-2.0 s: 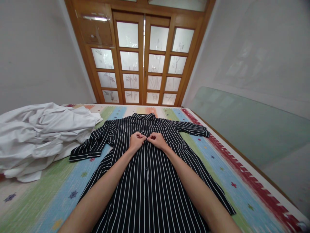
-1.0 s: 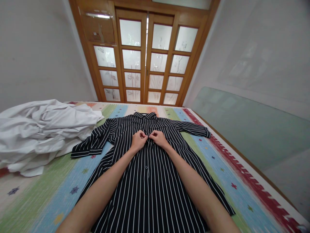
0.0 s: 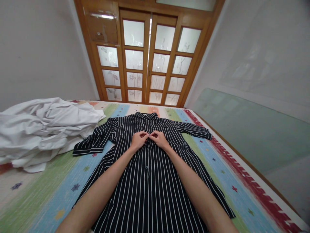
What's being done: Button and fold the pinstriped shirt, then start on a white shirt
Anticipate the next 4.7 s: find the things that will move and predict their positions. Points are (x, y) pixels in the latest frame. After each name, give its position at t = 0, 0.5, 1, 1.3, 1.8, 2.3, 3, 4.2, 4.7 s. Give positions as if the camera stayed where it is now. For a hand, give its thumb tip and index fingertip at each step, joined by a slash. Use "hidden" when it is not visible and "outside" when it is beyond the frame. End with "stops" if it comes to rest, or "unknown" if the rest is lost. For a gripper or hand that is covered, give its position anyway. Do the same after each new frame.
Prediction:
left hand: (149, 135)/(149, 136) (147, 137)/(148, 135) (146, 135)/(145, 134) (148, 135)/(145, 134) (150, 137)/(147, 135) (145, 135)/(146, 134) (141, 140)/(144, 138) (148, 151)/(150, 150) (149, 150)/(149, 151)
right hand: (149, 136)/(150, 137) (150, 135)/(149, 136) (148, 138)/(148, 137) (149, 135)/(149, 136) (151, 136)/(151, 137) (150, 135)/(150, 136) (150, 144)/(148, 142) (152, 147)/(152, 150) (152, 148)/(151, 150)

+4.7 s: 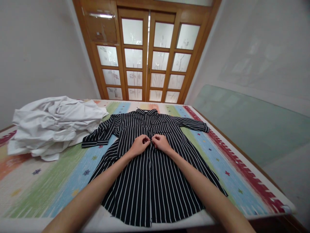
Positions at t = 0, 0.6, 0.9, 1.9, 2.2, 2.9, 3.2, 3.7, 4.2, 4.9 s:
left hand: (149, 142)/(150, 142) (149, 140)/(150, 141) (148, 141)/(148, 140) (149, 141)/(147, 138) (148, 140)/(145, 138) (149, 141)/(147, 140) (149, 141)/(148, 141) (148, 140)/(148, 143) stops

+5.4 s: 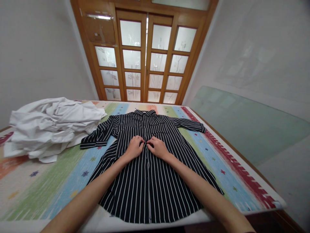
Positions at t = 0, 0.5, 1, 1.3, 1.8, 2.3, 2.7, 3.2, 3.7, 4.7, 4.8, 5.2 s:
left hand: (143, 143)/(144, 144) (144, 160)/(146, 162) (145, 159)/(148, 160) (146, 158)/(147, 159) (146, 159)/(147, 160) (148, 156)/(148, 158) (149, 156)/(147, 155) (151, 155)/(149, 157) (149, 155)/(147, 156) (146, 156)/(146, 157) (146, 162)/(147, 163) (146, 172)/(144, 175)
right hand: (148, 144)/(146, 144) (146, 159)/(152, 161) (150, 158)/(152, 160) (147, 162)/(152, 161) (153, 157)/(152, 157) (151, 155)/(150, 156) (150, 157)/(150, 156) (148, 159)/(148, 158) (148, 159)/(149, 158) (152, 152)/(151, 153) (152, 154)/(151, 155) (147, 182)/(156, 180)

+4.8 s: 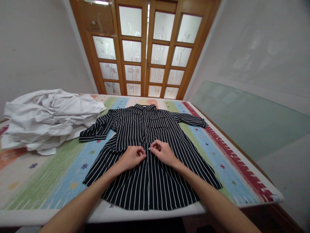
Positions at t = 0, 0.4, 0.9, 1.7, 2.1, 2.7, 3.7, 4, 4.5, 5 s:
left hand: (146, 156)/(146, 157) (146, 166)/(144, 168) (144, 158)/(144, 157) (144, 162)/(145, 164) (149, 161)/(149, 160) (150, 160)/(148, 159) (148, 159)/(147, 158) (149, 159)/(147, 160) (148, 158)/(142, 154) (148, 157)/(140, 152)
right hand: (151, 148)/(151, 149) (146, 175)/(155, 174) (154, 163)/(155, 166) (151, 161)/(152, 161) (149, 157)/(150, 158) (150, 157)/(148, 158) (148, 162)/(147, 159) (148, 162)/(147, 159) stops

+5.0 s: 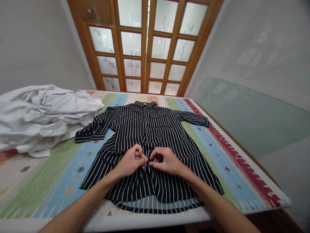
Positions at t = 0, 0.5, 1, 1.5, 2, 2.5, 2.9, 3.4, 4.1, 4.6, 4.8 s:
left hand: (149, 159)/(140, 154) (151, 160)/(142, 154) (149, 161)/(141, 153) (150, 161)/(140, 154) (149, 168)/(144, 170) (145, 197)/(143, 201) (147, 205)/(144, 205) (127, 132)/(123, 124) (109, 119)/(104, 115) (91, 115)/(86, 109) (89, 115)/(87, 116)
right hand: (151, 165)/(151, 162) (151, 165)/(149, 162) (152, 164)/(149, 162) (154, 163)/(151, 163) (154, 166)/(155, 167) (161, 197)/(162, 198) (154, 188)/(161, 190) (150, 130)/(149, 126) (146, 119)/(150, 113) stops

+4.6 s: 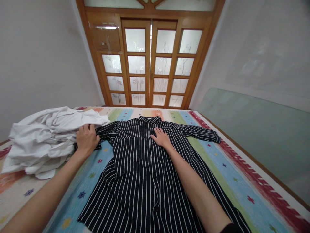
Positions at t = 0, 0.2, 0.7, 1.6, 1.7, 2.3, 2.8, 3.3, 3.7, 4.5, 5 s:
black pinstriped shirt: (149, 162) (149, 163) (150, 162) (149, 163) (150, 163) (149, 164) (151, 166) (152, 169) stops
left hand: (97, 134)/(94, 128) (96, 134)/(94, 135) (119, 113)/(121, 118) (118, 136)/(113, 134) (116, 136)/(111, 138) (116, 141)/(116, 143) (115, 149)/(111, 155) (111, 172)/(108, 171) (107, 173)/(106, 170) (96, 199)/(95, 189) (94, 203)/(91, 193)
right hand: (151, 134)/(155, 129) (151, 134)/(155, 129) (152, 135)/(156, 129) (150, 135)/(153, 130) (150, 135)/(153, 130) (158, 134)/(158, 129) (180, 148)/(179, 141) (202, 171)/(204, 169) (207, 183)/(217, 188) (221, 197)/(222, 190) (223, 194)/(216, 181)

